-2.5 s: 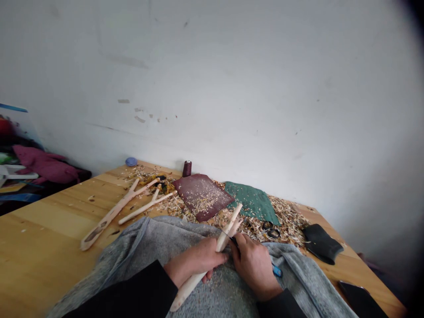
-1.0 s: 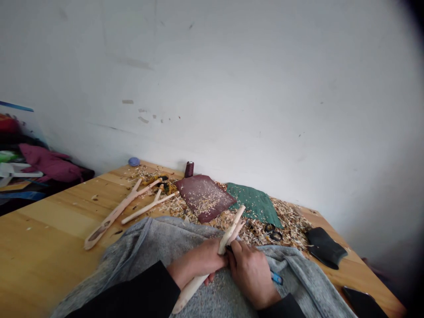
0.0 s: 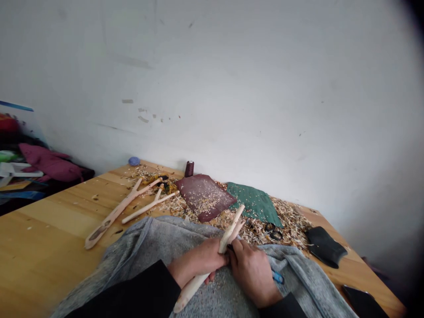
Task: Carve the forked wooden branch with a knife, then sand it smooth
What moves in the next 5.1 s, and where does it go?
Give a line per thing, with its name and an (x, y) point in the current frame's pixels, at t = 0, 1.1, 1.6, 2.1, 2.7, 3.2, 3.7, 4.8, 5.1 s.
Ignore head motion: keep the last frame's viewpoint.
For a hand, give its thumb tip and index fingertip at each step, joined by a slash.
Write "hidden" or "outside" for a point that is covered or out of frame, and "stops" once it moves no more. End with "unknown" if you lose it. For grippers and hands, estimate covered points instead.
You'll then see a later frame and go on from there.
blue-handled carving knife: (252, 261) (256, 255) (258, 254) (259, 255) (260, 254) (259, 255) (255, 256) (253, 259) (252, 259)
right hand: (236, 249)/(234, 251) (241, 244)/(241, 247) (241, 242)/(243, 248) (241, 242)/(242, 247) (242, 241)/(244, 247) (241, 243)/(242, 248) (239, 245)/(239, 249) (238, 247)/(237, 251) (237, 250)/(234, 250)

